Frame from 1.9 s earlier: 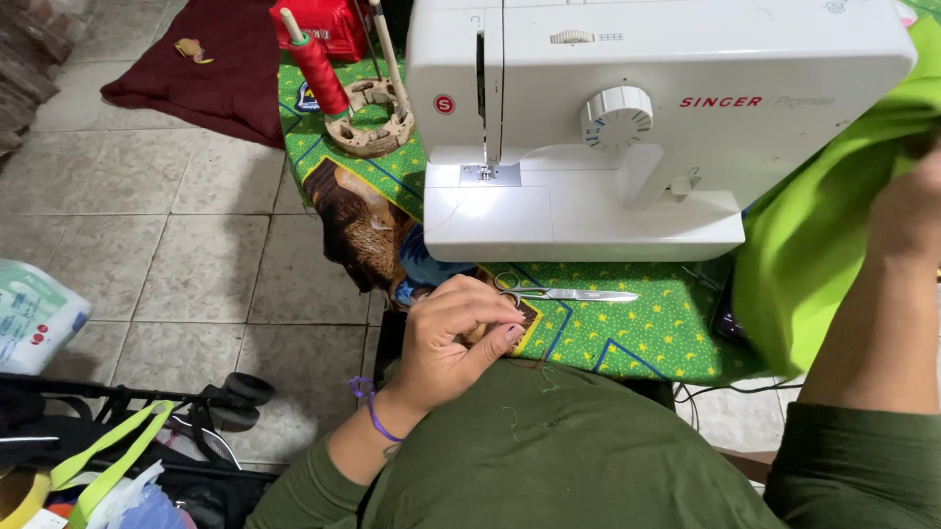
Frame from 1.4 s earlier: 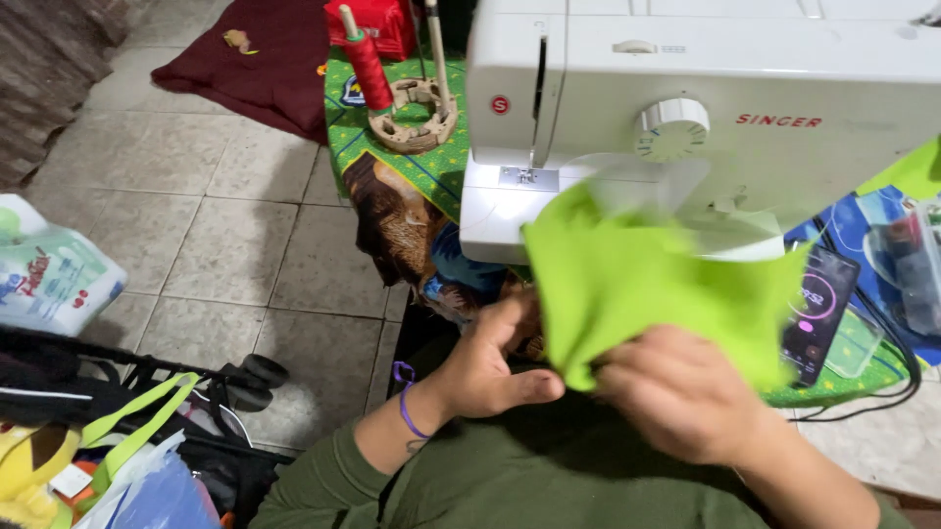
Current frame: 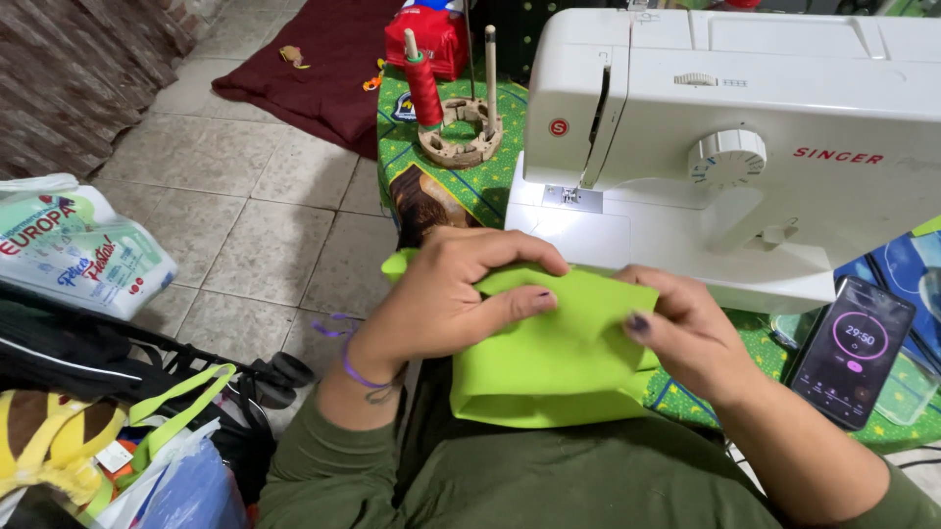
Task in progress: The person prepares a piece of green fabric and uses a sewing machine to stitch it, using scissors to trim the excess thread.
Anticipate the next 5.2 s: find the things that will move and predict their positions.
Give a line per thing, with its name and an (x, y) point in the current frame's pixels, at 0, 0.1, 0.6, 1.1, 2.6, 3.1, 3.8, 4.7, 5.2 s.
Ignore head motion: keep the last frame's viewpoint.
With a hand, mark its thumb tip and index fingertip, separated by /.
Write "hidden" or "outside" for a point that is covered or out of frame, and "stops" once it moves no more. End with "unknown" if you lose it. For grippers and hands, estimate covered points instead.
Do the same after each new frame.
lime green fabric piece: (551, 350) (539, 349) (557, 336) (551, 329) (557, 327) (557, 326) (557, 320) stops
left hand: (555, 292)/(563, 268) (556, 281)/(566, 262) (568, 238)/(558, 199) (526, 201)/(516, 190) (578, 208)/(543, 168) (552, 189)/(533, 175) (551, 131)/(541, 116) (448, 142)/(445, 114) (550, 189)/(550, 168)
right hand: (627, 315)/(592, 308) (609, 282)/(600, 305) (606, 229)/(604, 239) (601, 228)/(601, 235) (593, 229)/(598, 236) stops

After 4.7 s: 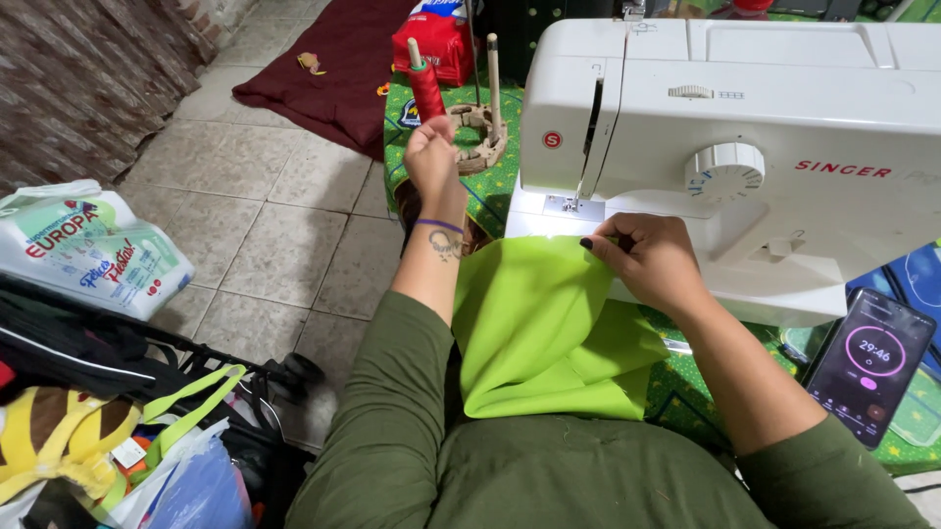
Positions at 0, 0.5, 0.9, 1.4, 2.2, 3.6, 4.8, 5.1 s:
left hand: (451, 151)/(448, 123) (553, 199)/(552, 177) (558, 200)/(546, 200) (557, 212)/(556, 207) (535, 166)/(534, 149) (570, 270)/(564, 237) (568, 269)/(561, 227) (562, 269)/(556, 222)
right hand: (594, 237)/(595, 244) (590, 238)/(594, 244) (591, 234)/(595, 241) (592, 233)/(596, 239) (585, 225)/(589, 228) (591, 213)/(604, 219) (586, 201)/(603, 231) (585, 214)/(607, 242)

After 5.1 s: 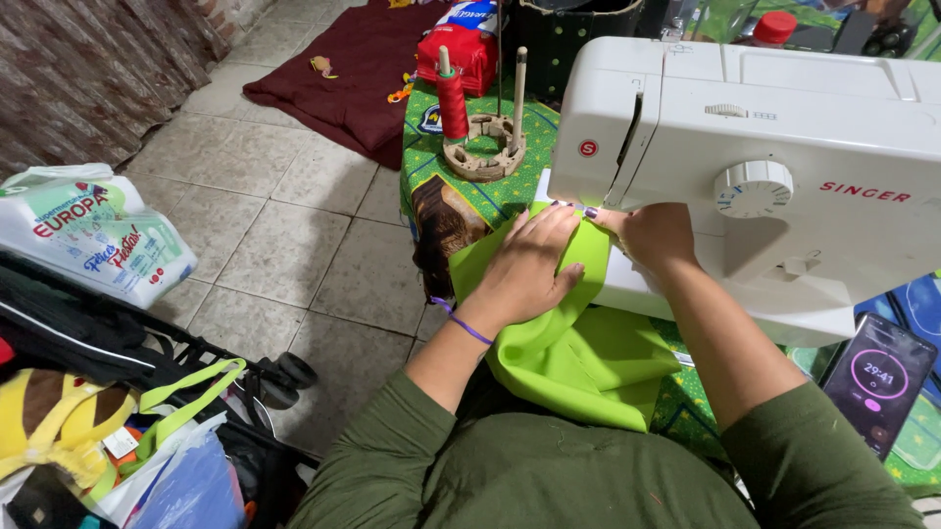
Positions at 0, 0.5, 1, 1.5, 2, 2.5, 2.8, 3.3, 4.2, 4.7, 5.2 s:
right hand: (604, 216)/(623, 244) (643, 204)/(627, 216) (640, 198)/(626, 211) (634, 196)/(624, 210) (632, 200)/(625, 214) (628, 208)/(623, 222) (625, 210)/(622, 225) (623, 216)/(622, 230) (620, 221)/(624, 235) (636, 216)/(628, 231) (705, 189)/(782, 206)

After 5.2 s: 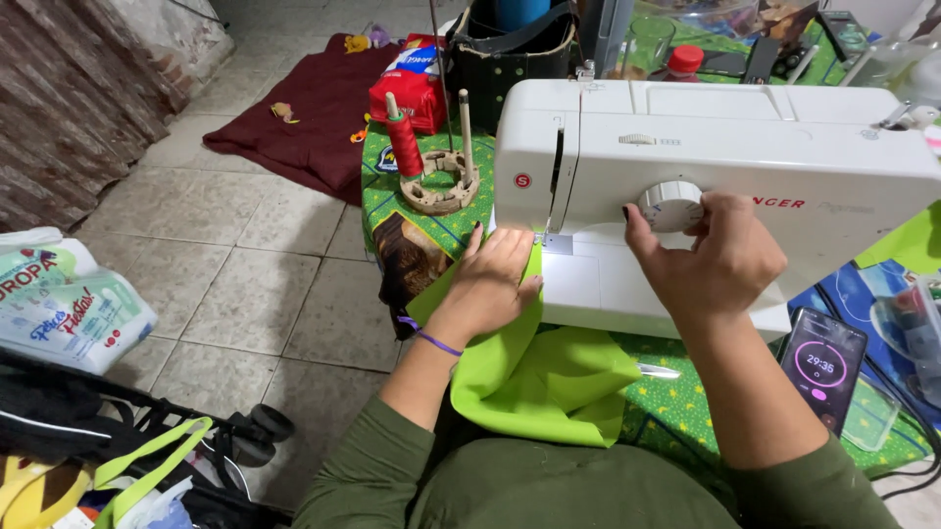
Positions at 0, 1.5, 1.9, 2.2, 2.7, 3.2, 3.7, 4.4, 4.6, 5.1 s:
lime green fabric piece: (526, 345) (511, 357) stops
left hand: (541, 281)/(533, 241) (536, 287)/(530, 243) (527, 284)/(532, 242) (521, 286)/(531, 243) (518, 287)/(528, 242) (516, 288)/(527, 242) (516, 288)/(527, 241) (521, 288)/(526, 242) (524, 289)/(525, 239) (526, 280)/(525, 241)
right hand: (631, 206)/(697, 216) (529, 326)/(536, 330) (526, 319)/(533, 326) (526, 321)/(535, 328) (523, 323)/(534, 325) (521, 324)/(533, 324) (520, 323)/(532, 323) (522, 317)/(536, 318) (527, 315)/(538, 318) (532, 309)/(543, 312)

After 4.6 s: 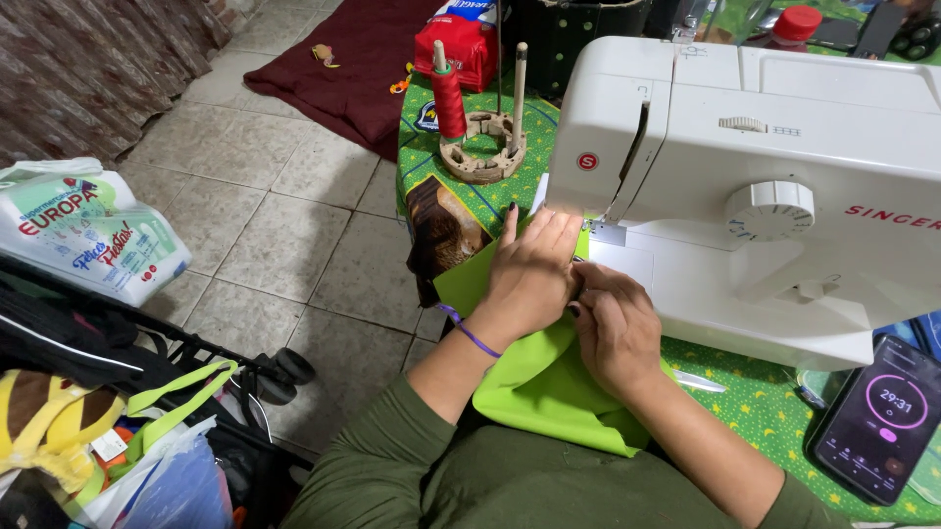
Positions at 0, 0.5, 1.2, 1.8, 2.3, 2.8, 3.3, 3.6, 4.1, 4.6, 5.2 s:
left hand: (570, 270)/(579, 216) (575, 262)/(579, 218) (579, 266)/(575, 222) (570, 276)/(572, 219) (584, 260)/(573, 220) (578, 267)/(584, 240) stops
right hand: (573, 302)/(585, 305) (580, 295)/(591, 299) (584, 287)/(594, 294) (577, 290)/(588, 294) (589, 283)/(606, 298) (586, 281)/(600, 303) (565, 272)/(584, 290) (582, 273)/(601, 294) (587, 268)/(602, 293) stops

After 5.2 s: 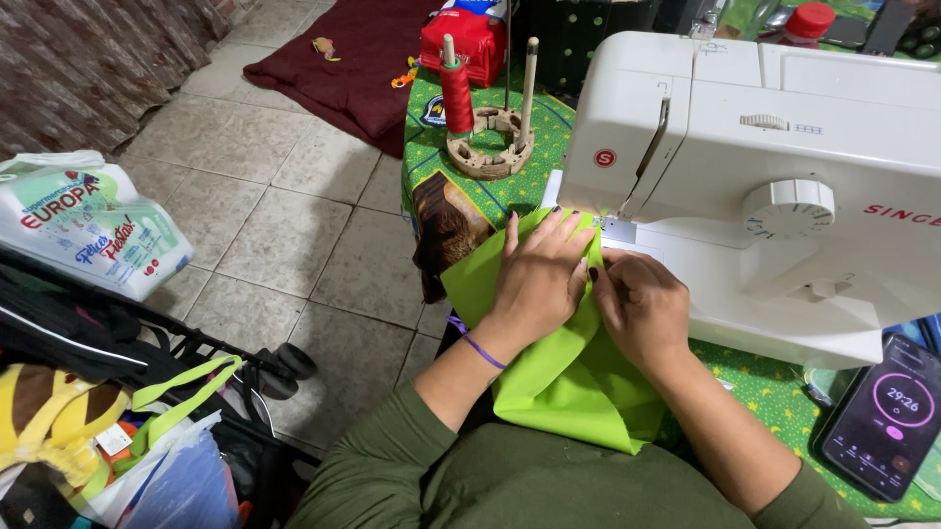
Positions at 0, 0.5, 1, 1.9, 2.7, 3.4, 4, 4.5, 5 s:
lime green fabric piece: (563, 332) (563, 328) (561, 327) (558, 321) (556, 316) (555, 312) (556, 312) (556, 309) (555, 302)
left hand: (585, 260)/(591, 233) (579, 254)/(583, 226) (576, 252)/(585, 219) (571, 243)/(581, 214) (569, 235)/(581, 204) (570, 229)/(579, 203) (589, 224)/(590, 207) (578, 217)/(586, 202) (585, 217)/(598, 196)
right hand: (591, 261)/(609, 293) (591, 275)/(612, 297) (589, 279)/(615, 296) (590, 287)/(609, 293) (588, 286)/(608, 294) (590, 286)/(609, 294) (600, 286)/(613, 294) stops

